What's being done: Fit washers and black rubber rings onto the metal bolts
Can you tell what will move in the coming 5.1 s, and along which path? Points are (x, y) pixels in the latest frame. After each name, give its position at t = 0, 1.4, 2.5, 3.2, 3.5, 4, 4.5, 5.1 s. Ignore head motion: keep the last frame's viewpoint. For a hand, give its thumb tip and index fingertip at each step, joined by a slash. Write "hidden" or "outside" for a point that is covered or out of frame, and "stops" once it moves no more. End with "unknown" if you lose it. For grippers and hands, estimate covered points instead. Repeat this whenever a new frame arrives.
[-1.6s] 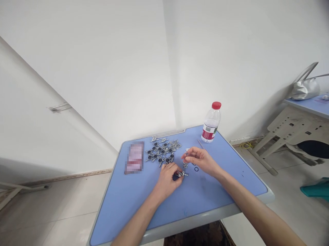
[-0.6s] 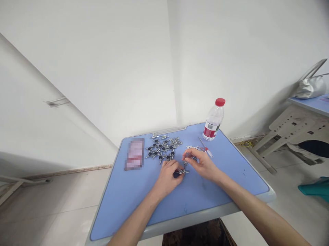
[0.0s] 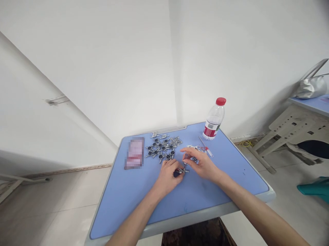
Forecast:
right hand: (186, 159)/(180, 153) (188, 156)/(180, 153) (185, 160)/(181, 158) (187, 159)/(178, 154) (185, 159)/(182, 156) (184, 158)/(181, 156) (184, 158)/(185, 158) (187, 158)/(179, 154)

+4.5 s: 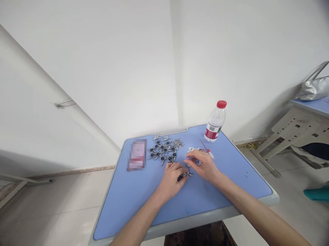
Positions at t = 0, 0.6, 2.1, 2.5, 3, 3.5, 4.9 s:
right hand: (186, 159)/(187, 160) (189, 160)/(181, 155) (192, 155)/(188, 150) (190, 157)/(186, 152) (189, 158)/(185, 154) (187, 162)/(181, 154) (186, 162)/(184, 159)

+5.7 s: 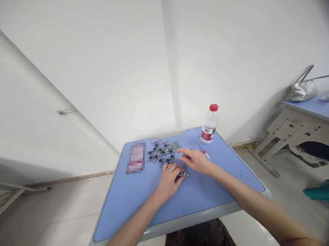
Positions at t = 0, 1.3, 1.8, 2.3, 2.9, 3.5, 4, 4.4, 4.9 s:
silver hex key: (186, 166) (183, 157) (186, 157) (187, 159) (186, 163) (186, 167) stops
right hand: (182, 157)/(176, 153) (181, 158)/(177, 153) (183, 154)/(180, 147) (184, 154)/(179, 147) (184, 165)/(179, 167) (188, 165)/(187, 170) (184, 166)/(190, 166) (181, 163)/(189, 167) (181, 163)/(186, 165)

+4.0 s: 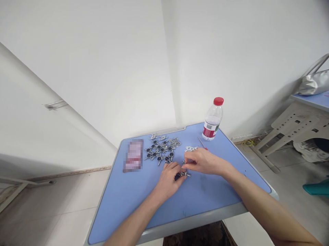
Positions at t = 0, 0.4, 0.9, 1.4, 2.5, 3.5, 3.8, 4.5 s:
right hand: (184, 166)/(191, 166) (180, 162)/(190, 167) (181, 162)/(186, 164) (186, 162)/(189, 167) (182, 166)/(186, 172) (176, 170)/(177, 172) (181, 163)/(186, 172) (177, 162)/(178, 163)

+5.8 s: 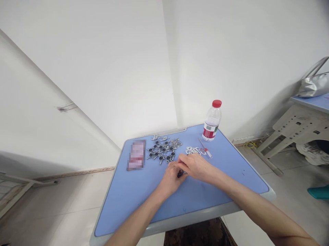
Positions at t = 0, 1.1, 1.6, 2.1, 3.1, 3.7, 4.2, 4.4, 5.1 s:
right hand: (179, 163)/(182, 165) (187, 160)/(190, 164) (184, 166)/(189, 169) (184, 157)/(189, 163) (187, 158)/(196, 163) (186, 160)/(189, 166) (185, 161)/(191, 166) (183, 161)/(192, 166) (189, 159)/(188, 165)

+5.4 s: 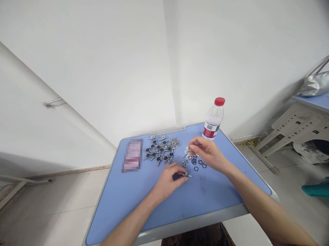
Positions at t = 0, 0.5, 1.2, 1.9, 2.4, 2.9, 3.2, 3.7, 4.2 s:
silver hex key: (188, 156) (191, 156) (191, 163) (189, 168) (188, 170) (188, 172) hidden hidden hidden
right hand: (190, 146)/(190, 149) (192, 146)/(192, 150) (188, 154)/(189, 158) (186, 162)/(187, 165) (187, 165)/(186, 168) (185, 165)/(184, 168) (183, 164)/(179, 165) (185, 168)/(186, 169) (183, 159)/(190, 167)

